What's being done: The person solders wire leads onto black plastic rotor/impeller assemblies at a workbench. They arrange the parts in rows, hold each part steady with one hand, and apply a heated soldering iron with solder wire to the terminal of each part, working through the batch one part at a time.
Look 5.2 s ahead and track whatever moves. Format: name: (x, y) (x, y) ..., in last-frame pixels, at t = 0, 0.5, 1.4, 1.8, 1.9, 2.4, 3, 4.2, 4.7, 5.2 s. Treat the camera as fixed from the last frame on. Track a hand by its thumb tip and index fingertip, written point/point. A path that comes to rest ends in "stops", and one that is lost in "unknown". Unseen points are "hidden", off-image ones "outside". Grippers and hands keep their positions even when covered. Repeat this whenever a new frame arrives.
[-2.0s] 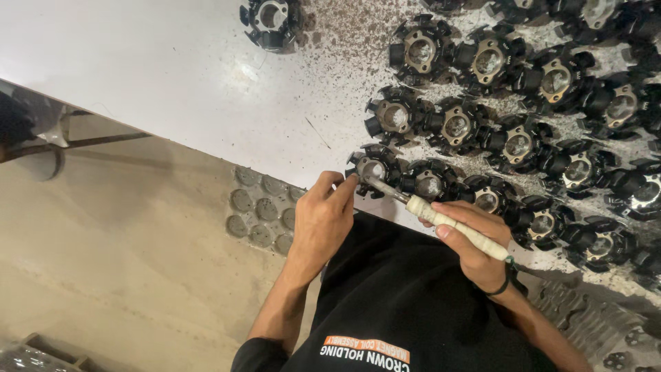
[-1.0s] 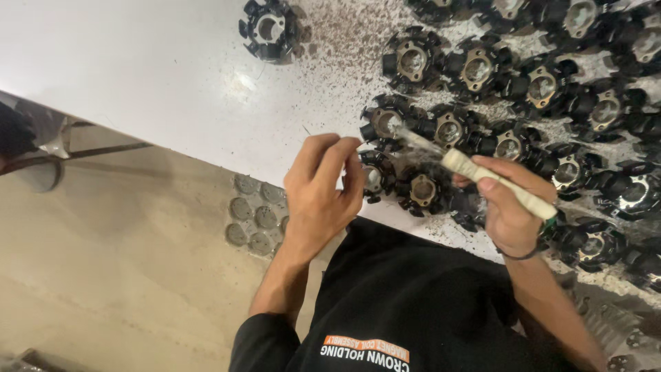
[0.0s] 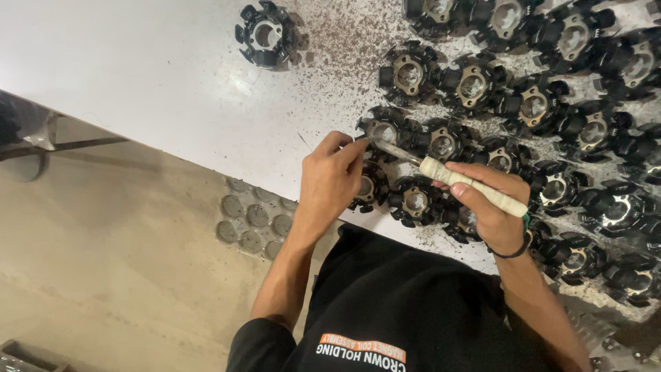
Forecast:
white-handled soldering iron: (454, 181) (455, 180) (483, 123) (476, 123) (475, 124) (474, 126) (477, 124) (502, 50) (506, 45) (501, 50)
short piece of solder wire: (368, 139) (366, 140) (381, 94) (388, 72) (390, 69) (392, 71) hidden outside hidden hidden
left hand: (359, 153)/(366, 141) (361, 152)/(367, 141) (348, 111)/(358, 96) (373, 85)/(385, 74) (377, 80)/(386, 73) (381, 79)/(390, 71) (383, 77)/(389, 73) (395, 7)/outside (403, 5)/outside outside
right hand: (457, 187)/(450, 167) (461, 187)/(454, 166) (491, 130)/(483, 109) (479, 129)/(473, 110) (478, 130)/(472, 111) (476, 131)/(470, 113) (480, 130)/(476, 110) (506, 55)/(502, 37) (512, 50)/(503, 32) (506, 55)/(499, 37)

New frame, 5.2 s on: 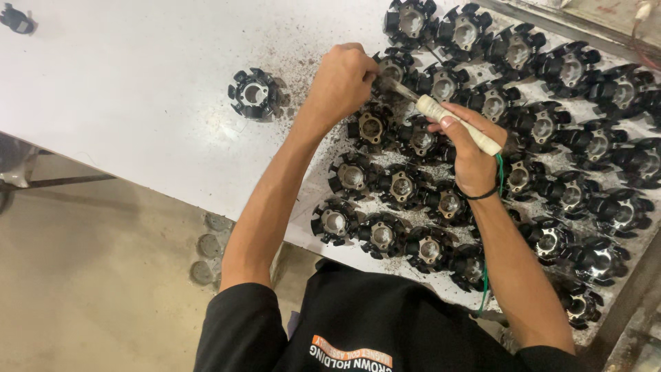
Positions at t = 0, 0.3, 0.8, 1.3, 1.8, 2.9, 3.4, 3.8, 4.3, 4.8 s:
white-handled soldering iron: (444, 116) (449, 115) (453, 114) (463, 56) (462, 61) (469, 57) (463, 60) (561, 85) outside outside
short piece of solder wire: hidden hidden (378, 56) hidden hidden hidden hidden hidden (470, 293) (479, 320)
left hand: (368, 72)/(377, 70) (369, 73)/(376, 71) (376, 68)/(376, 69) outside (388, 12)/(398, 13) (393, 11)/(404, 8) (392, 13)/(398, 13) (387, 4)/outside (472, 283)/(473, 290) (478, 315)/(477, 312)
right hand: (448, 119)/(442, 106) (449, 119)/(446, 104) (463, 115)/(458, 99) (470, 57)/(465, 42) (467, 63)/(462, 52) (473, 58)/(467, 44) (466, 62)/(461, 48) (562, 92)/(564, 70) outside outside/(647, 364)

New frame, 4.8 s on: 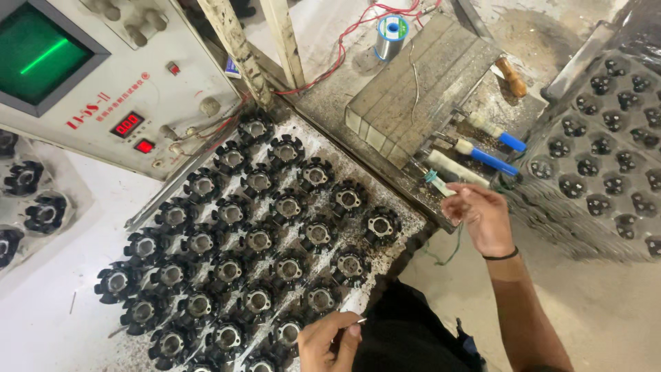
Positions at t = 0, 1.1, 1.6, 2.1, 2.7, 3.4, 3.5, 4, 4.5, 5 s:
blue-handled soldering iron: (475, 153) (509, 202) (466, 159) (466, 152) (490, 224) (316, 289) (319, 289) (360, 316) (355, 323) (355, 321)
short piece of solder wire: (360, 320) (376, 315) (376, 314) (374, 316) (374, 298) (318, 318) (292, 344) outside outside outside
left hand: (354, 321)/(354, 318) (368, 319)/(370, 312) (367, 321)/(369, 313) (366, 322)/(369, 315) (369, 306)/(373, 297) (310, 331)/(313, 321) (288, 369)/(284, 356) outside outside outside
right hand: (472, 187)/(458, 179) (505, 209)/(524, 201) (485, 147)/(488, 142) (455, 178)/(466, 170) (489, 242)/(492, 232) (328, 306)/(304, 278) (331, 291)/(307, 283) (344, 329)/(335, 321) (343, 340)/(330, 327) (343, 339)/(330, 328)

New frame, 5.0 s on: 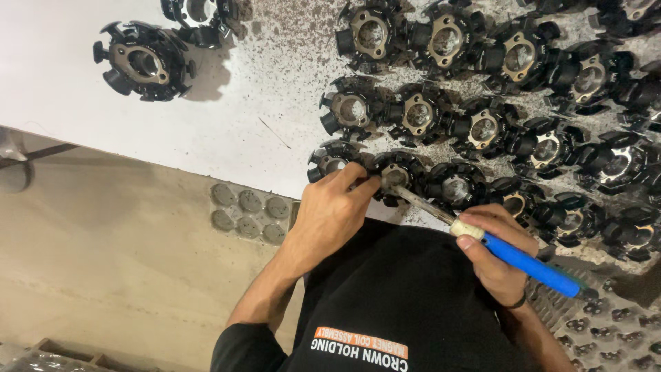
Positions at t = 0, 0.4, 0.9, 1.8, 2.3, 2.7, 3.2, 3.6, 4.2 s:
blue-handled soldering iron: (483, 240) (489, 240) (485, 237) (511, 185) (507, 181) (508, 181) (509, 179) (550, 171) (524, 116)
short piece of solder wire: (381, 180) (380, 179) (379, 179) (405, 118) (403, 114) (401, 111) (398, 114) (406, 86) (421, 34)
left hand: (362, 197)/(377, 181) (369, 198)/(377, 182) (359, 197)/(375, 180) (378, 133)/(392, 115) (386, 132)/(398, 116) (382, 128)/(398, 113) (382, 131)/(394, 114) (382, 125)/(400, 109) (400, 47)/(416, 32)
right hand: (461, 238)/(463, 217) (466, 235)/(461, 215) (467, 233)/(461, 216) (501, 178)/(497, 160) (493, 172)/(488, 156) (496, 171)/(490, 155) (497, 170)/(489, 155) (538, 157)/(523, 144) (513, 102)/(513, 85)

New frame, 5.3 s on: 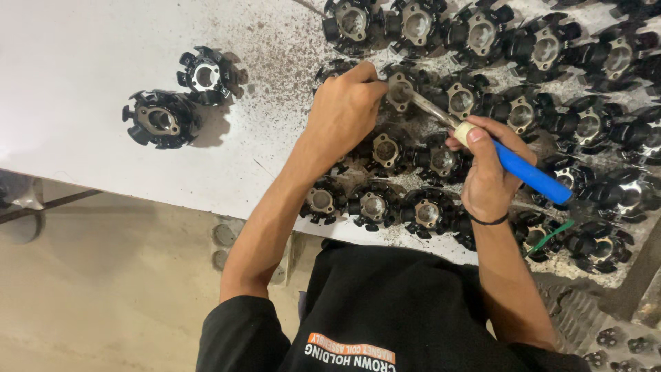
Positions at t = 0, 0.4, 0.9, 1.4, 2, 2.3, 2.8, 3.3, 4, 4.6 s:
blue-handled soldering iron: (485, 145) (482, 145) (506, 69) (499, 73) (503, 68) (506, 65) (537, 53) outside outside outside
left hand: (377, 94)/(383, 90) (373, 93)/(384, 84) outside (385, 24)/(393, 20) (387, 25)/(392, 22) (388, 22)/(394, 16) (398, 11)/(394, 13) unknown
right hand: (474, 132)/(469, 121) (472, 133)/(466, 122) (500, 56)/(494, 46) (485, 59)/(479, 48) (493, 51)/(485, 42) (493, 50)/(484, 42) (524, 33)/(512, 25) outside outside outside

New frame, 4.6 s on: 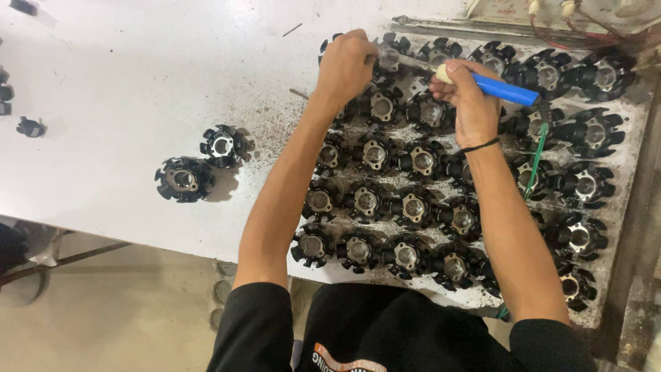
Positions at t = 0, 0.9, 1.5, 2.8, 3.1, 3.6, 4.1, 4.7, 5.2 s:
blue-handled soldering iron: (465, 80) (511, 92) (507, 93) (508, 92) (547, 101) (502, 144) (506, 142) (507, 140) (532, 170)
short piece of solder wire: hidden hidden (422, 54) hidden hidden (415, 107) (416, 105) (418, 102) hidden
left hand: (370, 55)/(375, 54) (430, 5)/(434, 7) (413, 58)/(417, 57) (417, 58)/(420, 57) (409, 69)/(410, 64) (406, 111)/(412, 108) (408, 109)/(415, 107) (407, 114)/(411, 108) (400, 126)/(401, 118)
right hand: (452, 67)/(446, 64) (501, 81)/(497, 75) (496, 82)/(492, 74) (496, 81)/(489, 76) (531, 90)/(522, 84) (490, 133)/(484, 123) (492, 130)/(484, 124) (495, 131)/(487, 123) (516, 157)/(510, 149)

